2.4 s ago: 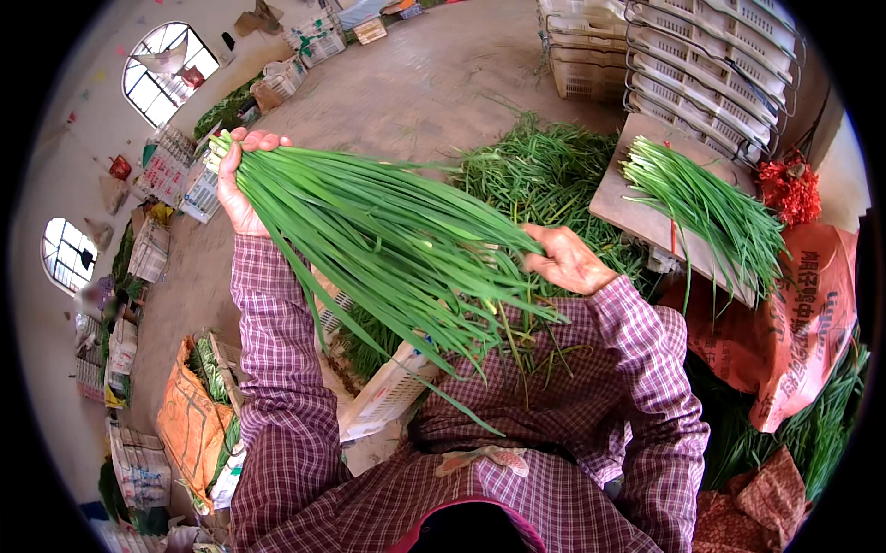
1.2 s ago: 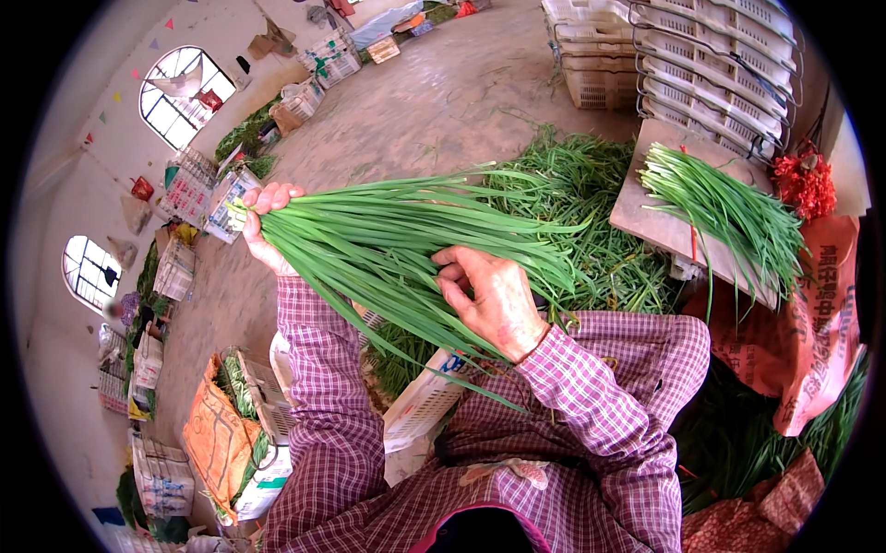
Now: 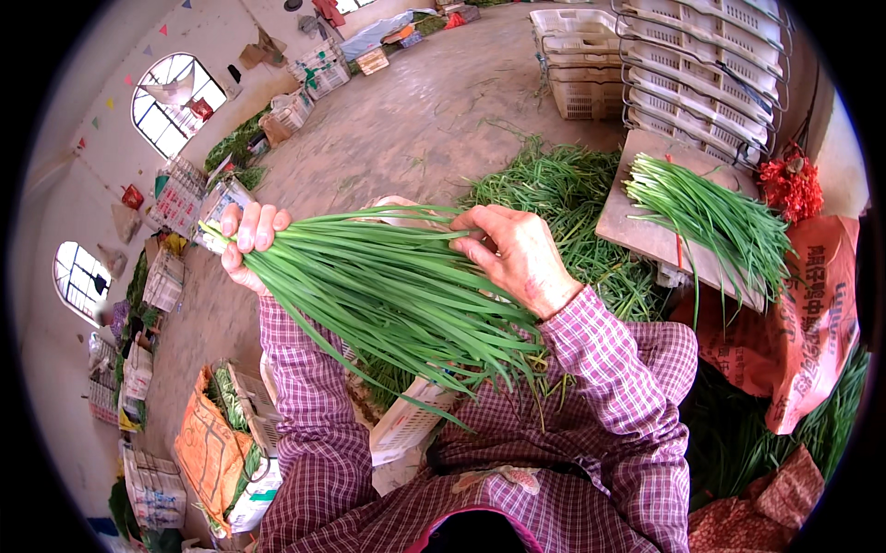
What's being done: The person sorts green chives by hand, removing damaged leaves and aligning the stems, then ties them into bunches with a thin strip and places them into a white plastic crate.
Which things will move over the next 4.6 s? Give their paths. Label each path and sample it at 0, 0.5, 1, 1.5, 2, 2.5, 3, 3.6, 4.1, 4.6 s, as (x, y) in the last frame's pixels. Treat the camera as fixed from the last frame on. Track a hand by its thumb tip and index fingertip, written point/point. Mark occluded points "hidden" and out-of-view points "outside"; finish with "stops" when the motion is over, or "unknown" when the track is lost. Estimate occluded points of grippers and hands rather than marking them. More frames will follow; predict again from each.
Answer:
bunch of green chives: (377, 283) (365, 260) (374, 258) (374, 260) (366, 264) (372, 269) (378, 272) (369, 275) (313, 255) (470, 338)
left hand: (229, 253)/(227, 236) (215, 220)/(215, 214) (222, 211)/(227, 207) (225, 216)/(228, 211) (221, 227)/(223, 224) (218, 241)/(220, 238) (219, 248)/(219, 240) (223, 244)/(222, 237) (375, 248)/(359, 237) (563, 411)/(561, 410)
right hand: (461, 247)/(467, 228) (560, 194)/(551, 205) (493, 303)/(483, 292) (447, 301)/(446, 272) (460, 311)/(448, 283) (561, 317)/(558, 309) (498, 290)/(495, 274) (474, 280)/(478, 270) (554, 275)/(557, 264) (597, 302)/(593, 285)

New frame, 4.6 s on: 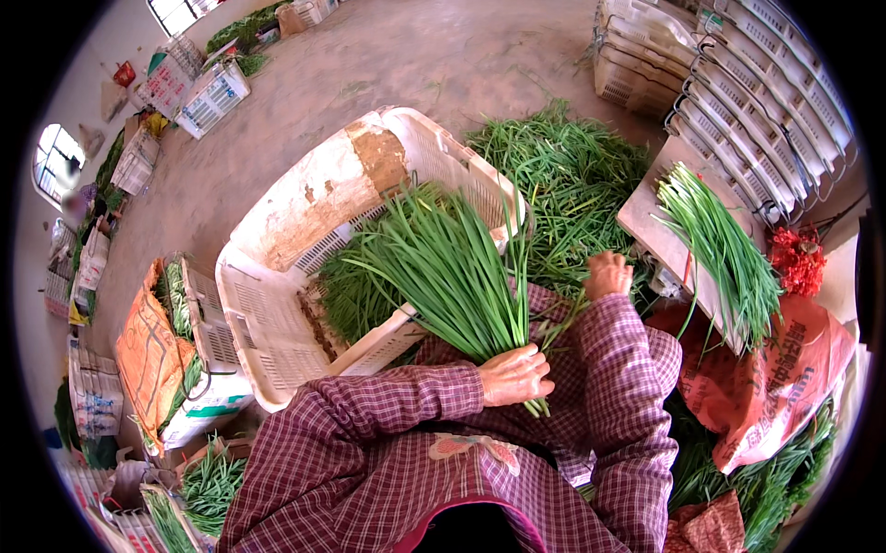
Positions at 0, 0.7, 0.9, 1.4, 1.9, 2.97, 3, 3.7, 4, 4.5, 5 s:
bunch of green chives: (457, 283) (452, 299) (450, 298) (451, 299) (454, 300) (456, 299) (456, 298) (468, 304) (462, 304) (458, 303) (468, 297)
left hand: (535, 386)/(534, 383) (524, 407)/(515, 403) (530, 405)/(518, 402) (528, 407)/(518, 404) (533, 407)/(518, 404) (527, 412)/(520, 408) (527, 412)/(520, 408) (529, 413)/(524, 408) (541, 406)/(552, 395) (531, 414)/(526, 412) (531, 412)/(526, 407)
right hand: (589, 283)/(590, 265) (489, 264)/(488, 258) (487, 247)/(492, 241) (479, 242)/(486, 237) (480, 262)/(489, 255) (490, 237)/(487, 222) (490, 238)/(487, 223) (492, 229)/(487, 223) (424, 281)/(410, 267) (429, 278)/(428, 270) (524, 200)/(529, 194)

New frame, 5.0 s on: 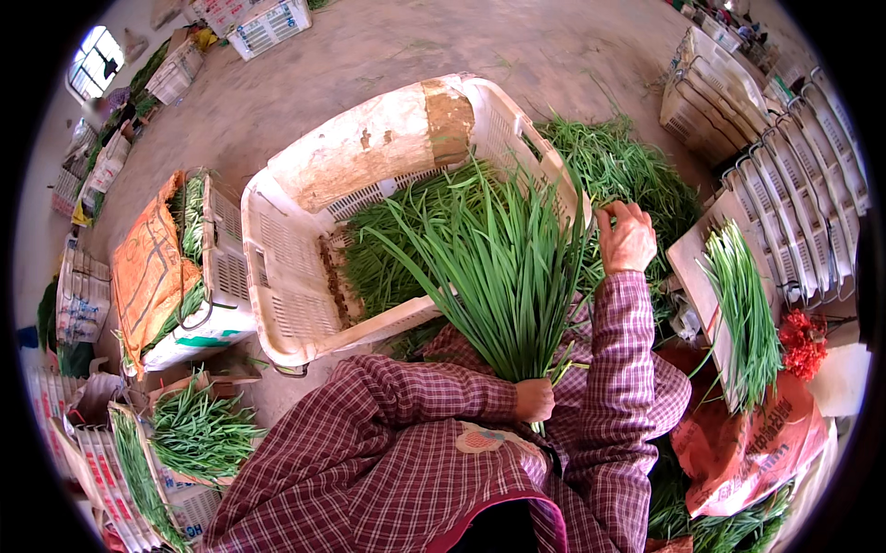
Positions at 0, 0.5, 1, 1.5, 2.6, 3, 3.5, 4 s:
bunch of green chives: (505, 288) (502, 277) (486, 270) (576, 168) (490, 130) (483, 136) (468, 139) (535, 165)
left hand: (535, 415)/(532, 410) (547, 421)/(544, 417) (557, 419)/(556, 415) (569, 78)/(565, 34) outside outside (295, 7)/(302, 8) outside
right hand: (598, 213)/(604, 209) (452, 265)/(462, 260) (525, 227)/(528, 230) (701, 270)/(692, 267) (626, 290)/(624, 280) (600, 302)/(605, 286) (668, 297)/(654, 293) (680, 301)/(793, 225)

